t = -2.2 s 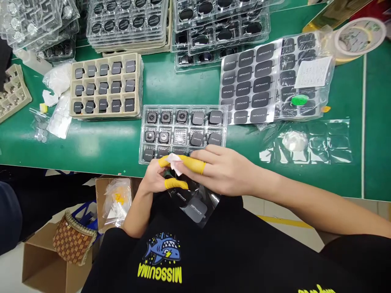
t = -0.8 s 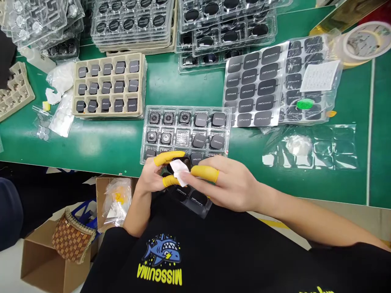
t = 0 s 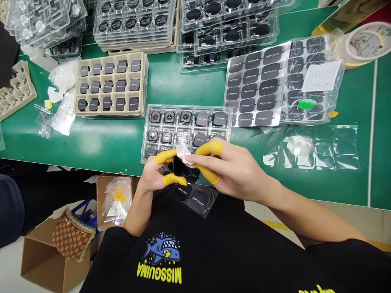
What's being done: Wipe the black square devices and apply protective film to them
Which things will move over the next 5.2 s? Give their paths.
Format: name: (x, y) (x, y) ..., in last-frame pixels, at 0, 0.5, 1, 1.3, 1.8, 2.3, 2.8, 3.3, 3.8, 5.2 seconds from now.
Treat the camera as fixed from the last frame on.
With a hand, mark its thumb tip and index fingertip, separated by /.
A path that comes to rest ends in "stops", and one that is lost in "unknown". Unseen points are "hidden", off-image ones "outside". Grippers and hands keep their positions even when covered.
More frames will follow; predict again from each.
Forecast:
black square smartwatch device: (183, 168) (178, 160) (179, 163) (179, 163) (182, 163) (182, 168) (179, 163) (182, 167) (180, 161) (183, 162)
white cleaning wipe: (185, 155) (176, 169) (207, 154) (204, 166) (192, 174) (179, 163) (205, 159) (186, 166) (203, 156) (198, 145)
small clear sheet of black films: (195, 195) (195, 192) (194, 188) (194, 190) (195, 194) (197, 196) (195, 192) (198, 196) (195, 188) (197, 187)
left hand: (184, 189)/(182, 152) (184, 181)/(182, 151) (181, 185)/(178, 149) (182, 186)/(180, 149) (186, 187)/(184, 149) (189, 186)/(188, 154) (182, 186)/(179, 149) (190, 187)/(189, 152) (184, 180)/(181, 148) (186, 180)/(183, 148)
right hand: (200, 161)/(180, 157) (198, 165)/(181, 177) (224, 155)/(215, 158) (220, 168)/(210, 170) (197, 173)/(191, 174) (184, 161)/(179, 163) (214, 159)/(213, 161) (188, 160)/(181, 163) (207, 153)/(205, 156) (200, 144)/(195, 144)

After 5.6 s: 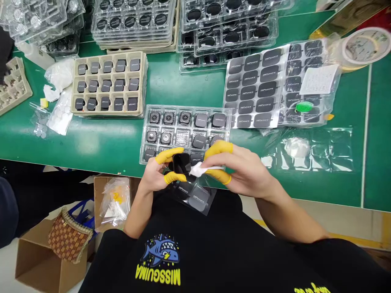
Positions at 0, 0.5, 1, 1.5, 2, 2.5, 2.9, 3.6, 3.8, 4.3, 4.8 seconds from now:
white cleaning wipe: (199, 169) (179, 173) (206, 151) (193, 169) (209, 173) (204, 173) (196, 178) (202, 153) (200, 163) (190, 178) (194, 161)
left hand: (187, 184)/(184, 149) (189, 186)/(189, 157) (181, 186)/(178, 152) (186, 188)/(183, 152) (180, 186)/(178, 151) (180, 190)/(179, 154) (185, 192)/(184, 154) (181, 190)/(180, 154) (184, 190)/(181, 154) (182, 185)/(178, 152) (185, 187)/(183, 153)
right hand: (203, 169)/(200, 170) (183, 170)/(179, 171) (210, 149)/(209, 150) (194, 166)/(191, 167) (212, 171)/(207, 172) (207, 173)/(203, 175) (199, 178)/(196, 179) (205, 153)/(204, 154) (203, 163)/(201, 164) (193, 176)/(189, 179) (196, 162)/(193, 162)

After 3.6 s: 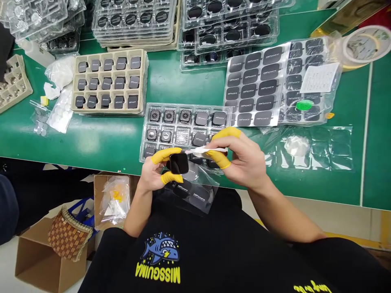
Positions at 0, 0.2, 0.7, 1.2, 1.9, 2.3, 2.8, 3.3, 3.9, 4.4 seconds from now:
white cleaning wipe: (202, 151) (200, 160) (190, 175) (195, 158) (205, 166) (217, 159) (201, 169) (179, 154) (274, 146) (282, 148)
small clear sheet of black films: (195, 190) (197, 193) (196, 192) (198, 193) (194, 191) (197, 192) (197, 194) (197, 192) (196, 185) (201, 169)
left hand: (181, 187)/(180, 151) (183, 187)/(181, 151) (181, 182)/(177, 149) (185, 184)/(183, 150) (178, 186)/(176, 150) (179, 184)/(179, 152) (185, 188)/(184, 151) (189, 183)/(186, 149) (183, 178)/(177, 146) (182, 175)/(164, 146)
right hand: (204, 150)/(204, 151) (203, 160)/(201, 161) (193, 173)/(189, 176) (195, 159)/(193, 159) (210, 163)/(205, 166) (220, 159)/(215, 163) (206, 171)/(199, 171) (188, 153)/(179, 157) (272, 140)/(277, 140) (278, 148)/(295, 133)

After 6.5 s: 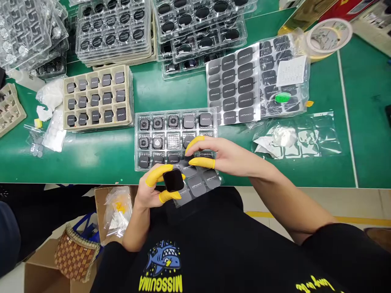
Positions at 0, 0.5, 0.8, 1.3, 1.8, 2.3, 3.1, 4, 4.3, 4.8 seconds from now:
black square smartwatch device: (173, 180) (174, 180) (174, 177) (166, 167) (173, 171) (173, 171) (173, 170) (172, 168) (172, 165) (173, 169)
small clear sheet of black films: (195, 181) (194, 181) (196, 176) (189, 175) (193, 179) (193, 179) (191, 179) (189, 180) (187, 185) (190, 185)
black protective film piece: (189, 169) (189, 169) (188, 166) (198, 182) (169, 170) (168, 170) (169, 169) (171, 168) (172, 165) (173, 169)
left hand: (178, 201)/(170, 167) (178, 202)/(172, 168) (180, 198)/(172, 166) (171, 185)/(165, 157) (182, 190)/(172, 156) (179, 188)/(172, 157) (180, 189)/(173, 156) (178, 190)/(172, 154) (182, 188)/(175, 157) (177, 188)/(175, 158)
right hand: (189, 163)/(187, 160) (185, 163)/(184, 159) (185, 161)/(188, 162) (206, 179)/(209, 181) (171, 163)/(180, 166) (171, 163)/(176, 166) (171, 163)/(177, 166) (172, 160)/(174, 158) (168, 179)/(173, 161) (173, 160)/(181, 168)

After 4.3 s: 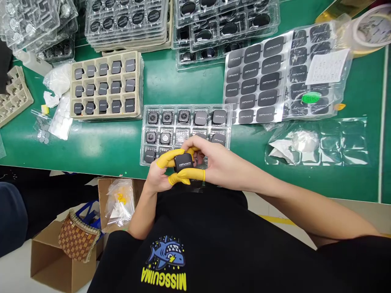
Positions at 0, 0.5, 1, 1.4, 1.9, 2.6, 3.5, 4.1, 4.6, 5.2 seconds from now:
black square smartwatch device: (184, 163) (185, 167) (185, 137) stops
black square smartwatch device: (184, 117) (184, 117) (184, 117) (184, 117) (183, 116) (171, 165) (176, 173) (164, 171) (179, 171) (188, 167)
white cleaning wipe: (282, 150) (282, 150) (282, 150) (282, 150) (282, 150) (282, 150) (282, 150) (282, 150) (282, 150) (295, 146)
small clear sheet of black films: (195, 184) (199, 185) (184, 172) (166, 180) (171, 180) (173, 193) (183, 197) (184, 189) (199, 191) (204, 187)
black protective film piece: (184, 163) (185, 167) (185, 137) stops
left hand: (190, 187)/(185, 154) (185, 187)/(185, 155) (172, 170)/(159, 142) (148, 174)/(141, 151) (153, 173)/(146, 149) (174, 175)/(175, 161) (180, 184)/(172, 159) (168, 183)/(158, 160) (179, 183)/(167, 158) (189, 184)/(179, 157)
right hand: (177, 177)/(183, 158) (183, 157)/(191, 166) (184, 135)/(185, 139) (178, 134)/(180, 132) (182, 121)/(184, 113) (166, 175)/(173, 167) (179, 169)/(172, 167) (302, 134)/(305, 135) (318, 130)/(317, 128) (291, 144)/(288, 144)

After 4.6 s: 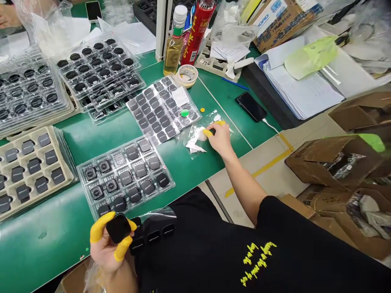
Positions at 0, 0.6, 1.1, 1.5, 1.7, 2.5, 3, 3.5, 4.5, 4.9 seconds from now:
black square smartwatch device: (119, 228) (122, 221) (126, 223) (121, 223) (119, 224) (117, 228) (111, 233) (118, 228) (120, 230) (120, 224)
white cleaning wipe: (195, 145) (197, 149) (130, 231) (135, 194) (136, 213) (132, 207) (135, 232) (125, 217) (125, 236) (135, 201)
small clear sheet of black films: (153, 230) (152, 224) (151, 241) (149, 231) (146, 232) (147, 235) (144, 242) (146, 237) (147, 245) (145, 230)
left hand: (129, 237)/(112, 216) (137, 231)/(123, 208) (144, 239)/(133, 204) (139, 230)/(128, 201) (138, 235)/(127, 203) (135, 239)/(126, 205) (130, 244)/(122, 206) (137, 241)/(127, 204) (139, 243)/(130, 206) (138, 235)/(127, 202)
right hand: (206, 131)/(205, 129) (194, 149)/(194, 149) (135, 223)/(130, 227) (136, 194)/(139, 195) (138, 207)/(138, 207) (137, 198)/(134, 202) (142, 228)/(143, 231) (129, 213)/(123, 218) (130, 231)/(129, 235) (137, 197)/(137, 197)

